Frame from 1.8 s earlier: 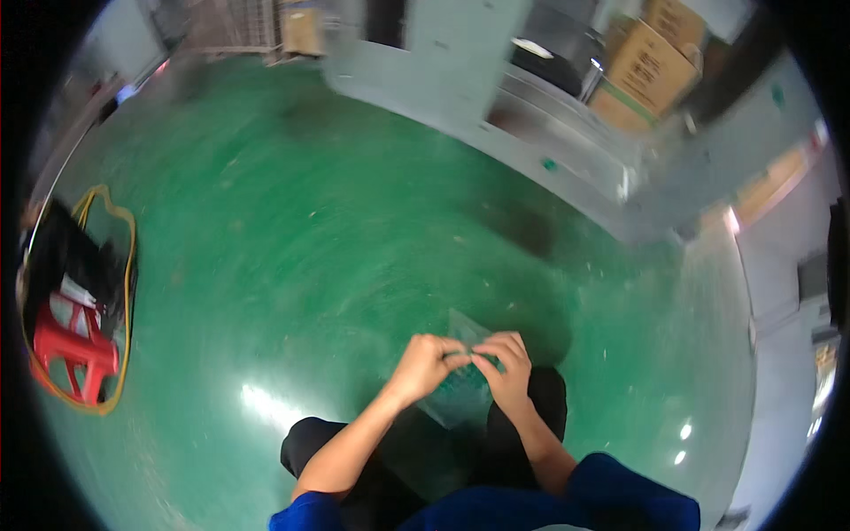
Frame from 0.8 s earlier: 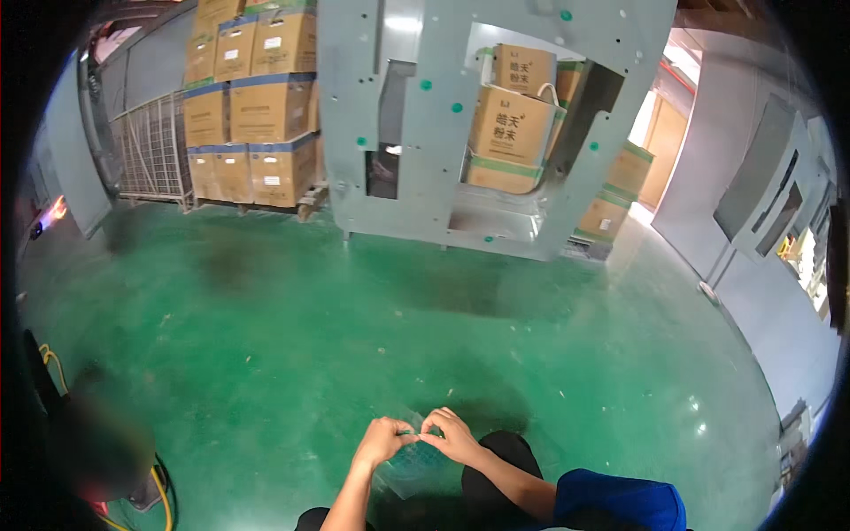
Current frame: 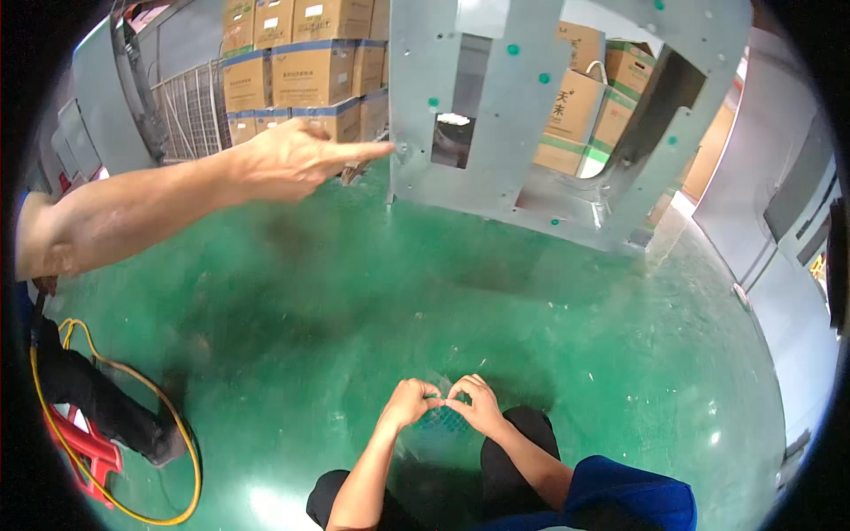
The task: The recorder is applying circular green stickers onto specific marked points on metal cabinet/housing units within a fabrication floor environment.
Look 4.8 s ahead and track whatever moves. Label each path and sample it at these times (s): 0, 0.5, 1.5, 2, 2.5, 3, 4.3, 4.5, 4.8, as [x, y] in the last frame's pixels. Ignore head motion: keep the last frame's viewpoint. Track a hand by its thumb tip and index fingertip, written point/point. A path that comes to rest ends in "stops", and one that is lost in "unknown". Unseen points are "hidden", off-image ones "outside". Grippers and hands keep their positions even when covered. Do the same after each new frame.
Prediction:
clear sheet of green dot stickers: [440, 422] [433, 423] [444, 401] [447, 402] [440, 394] [445, 399] [452, 395] [455, 396] [466, 413]
left hand: [444, 403]/[437, 395] [444, 403]/[436, 394] [445, 310]/[438, 296] [505, 153]/[484, 147] [498, 154]/[475, 143] [534, 161]/[500, 141] [631, 115]/[592, 82] [604, 105]/[581, 89] [697, 272]/[719, 249]
right hand: [448, 403]/[455, 397] [449, 402]/[455, 395] [458, 383]/[454, 376] [465, 388]/[457, 379] [456, 380]/[448, 373] [461, 382]/[452, 375] [464, 382]/[456, 378] [468, 380]/[459, 376] [475, 375]/[467, 365]

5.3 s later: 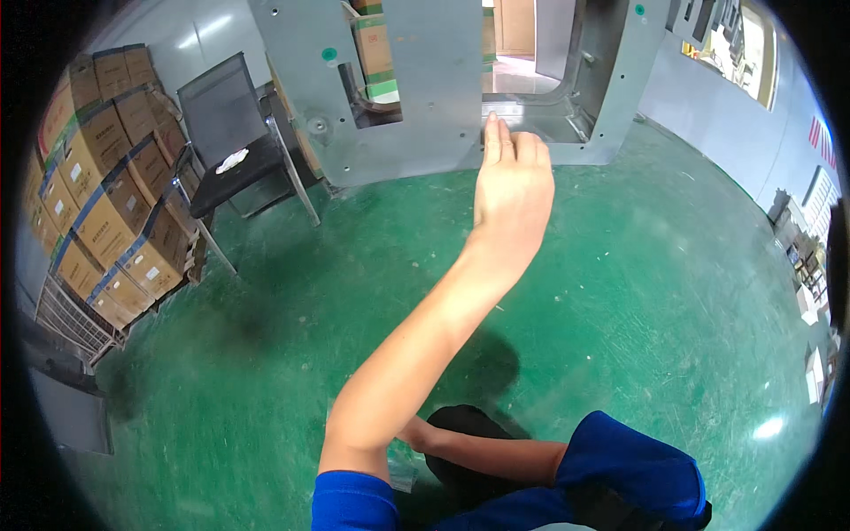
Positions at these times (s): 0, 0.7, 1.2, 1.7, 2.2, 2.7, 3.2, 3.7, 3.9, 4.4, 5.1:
clear sheet of green dot stickers: [402, 471] [375, 452] [384, 407] [394, 414] [393, 407] [535, 209] [535, 93] [558, 70] [560, 75] [541, 27] [570, 30]
gray metal housing with cutouts: [452, 60] [382, 77] [197, 82] [233, 57] [218, 37] [209, 36] [186, 74] [196, 81] [209, 86] [585, 58] [634, 63]
left hand: [520, 177]/[524, 135] [373, 156]/[362, 152] [228, 148]/[248, 184] [286, 106]/[291, 137] [274, 88]/[286, 127] [263, 88]/[269, 129] [272, 108]/[286, 156] [283, 103]/[295, 149] [306, 92]/[318, 130] [494, 66]/[490, 81] [558, 43]/[549, 69]
right hand: [369, 428]/[356, 414] [365, 433]/[360, 428] [384, 409]/[384, 403] [389, 406]/[388, 398] [396, 403]/[394, 395] [514, 155]/[510, 160] [368, 35]/[361, 37] [372, 33]/[371, 37] [379, 30]/[380, 35] [422, 24]/[416, 15] [471, 8]/outside

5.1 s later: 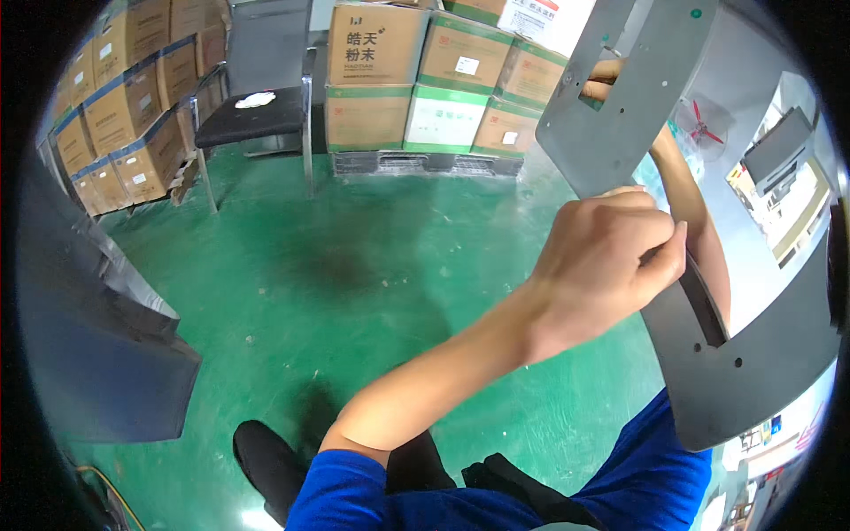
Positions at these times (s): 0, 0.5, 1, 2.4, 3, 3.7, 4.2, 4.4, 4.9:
clear sheet of green dot stickers: [671, 166] [754, 249] [712, 470] hidden hidden hidden hidden hidden hidden
gray metal housing with cutouts: [697, 199] [692, 157] [700, 158] hidden hidden hidden hidden hidden hidden
left hand: [672, 232]/[644, 256] [671, 201]/[650, 206] [685, 235]/[686, 222] [694, 394]/[694, 390] [745, 494]/[742, 496] [750, 503]/[748, 504] unknown
right hand: [584, 82]/[584, 68] [729, 172]/[726, 160] [715, 410]/[717, 402] unknown

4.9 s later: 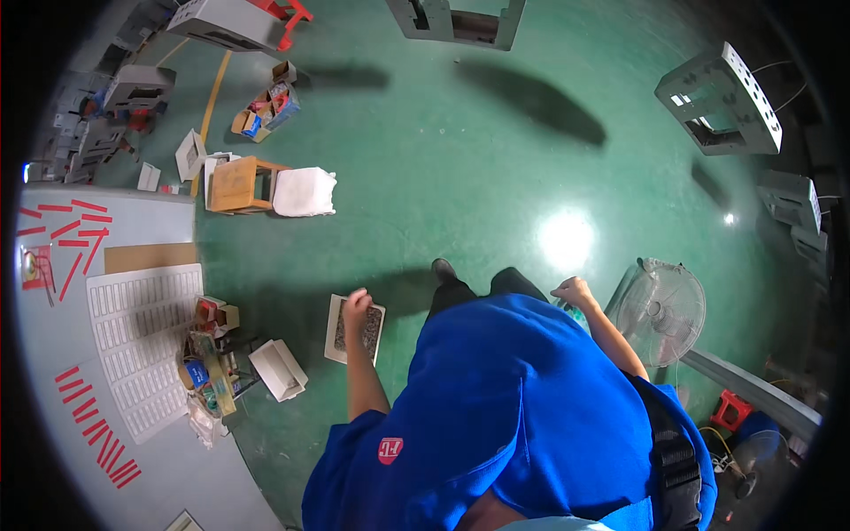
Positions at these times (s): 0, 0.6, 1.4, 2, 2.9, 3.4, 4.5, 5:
clear sheet of green dot stickers: [571, 313] [593, 288] [618, 220] [670, 185] [665, 185] [653, 193] [644, 199] [623, 234]
gray metal housing with cutouts: [457, 20] [457, 20] outside outside outside outside outside [705, 78]
left hand: [366, 299]/[367, 293] [423, 194]/[424, 191] outside [637, 5]/outside [614, 1]/outside outside [655, 36]/[660, 32] [562, 96]/[558, 86]
right hand: [553, 293]/[558, 296] [574, 263]/[577, 270] [613, 186]/[612, 196] [655, 159]/[654, 167] [646, 160]/[646, 168] [636, 167]/[635, 175] [627, 173]/[626, 179] [604, 208]/[606, 215]

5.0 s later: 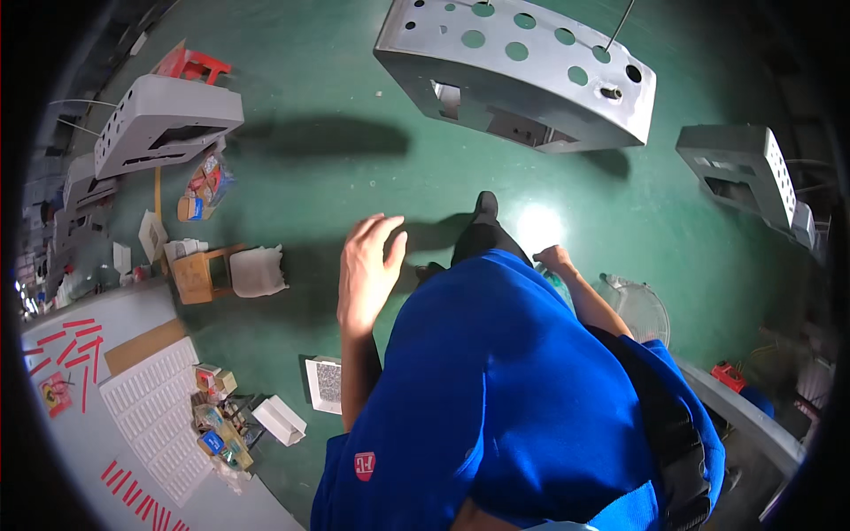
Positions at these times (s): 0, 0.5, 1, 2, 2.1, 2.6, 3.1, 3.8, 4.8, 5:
clear sheet of green dot stickers: [555, 284] [553, 324] [568, 377] [562, 420] [563, 420] [560, 411] [551, 411] hidden hidden hidden
left hand: [401, 235]/[396, 218] [369, 295]/[364, 286] [420, 374]/[420, 374] [395, 360]/[395, 358] [394, 360]/[394, 358] [388, 333]/[386, 325] [376, 338]/[374, 331] [397, 359]/[399, 360] [345, 382]/[348, 376] [337, 380]/[340, 375]
right hand: [530, 258]/[535, 262] [534, 291]/[539, 296] [555, 341]/[558, 346] [553, 371]/[556, 376] [552, 371]/[554, 377] [546, 361]/[548, 368] [541, 359]/[541, 367] [551, 350]/[557, 352] [483, 343]/[493, 339] [475, 343]/[484, 339]

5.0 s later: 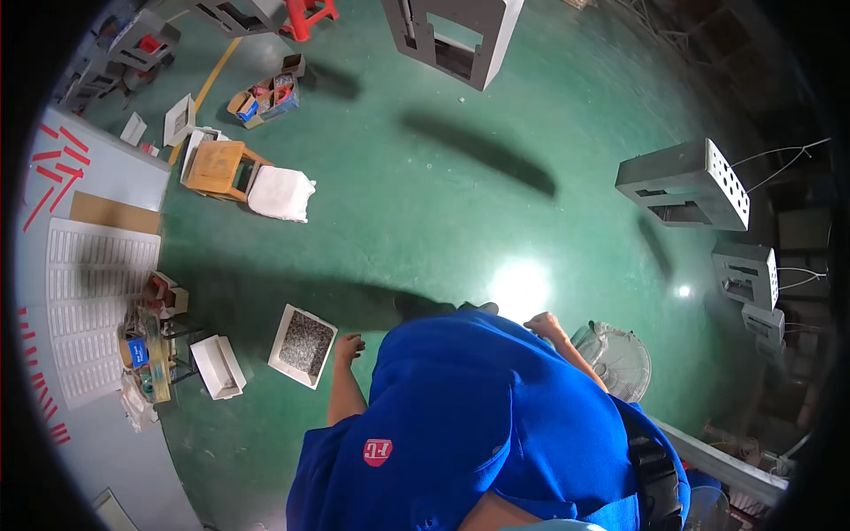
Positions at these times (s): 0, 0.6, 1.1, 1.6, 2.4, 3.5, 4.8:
clear sheet of green dot stickers: hidden [529, 339] [523, 321] [500, 245] [481, 228] hidden [419, 148]
gray metal housing with cutouts: [449, 33] [449, 33] [449, 33] [449, 33] [449, 33] [524, 78] [529, 97]
left hand: [358, 337]/[360, 334] [344, 337]/[346, 334] [342, 327]/[345, 324] [314, 260]/[316, 259] outside [483, 2]/[489, 2] [455, 55]/[481, 53]
right hand: [524, 325]/[528, 326] [509, 321]/[514, 322] [497, 300]/[502, 299] [470, 217]/[477, 220] [458, 153]/[458, 161] [444, 147]/[441, 157] [437, 135]/[434, 142]

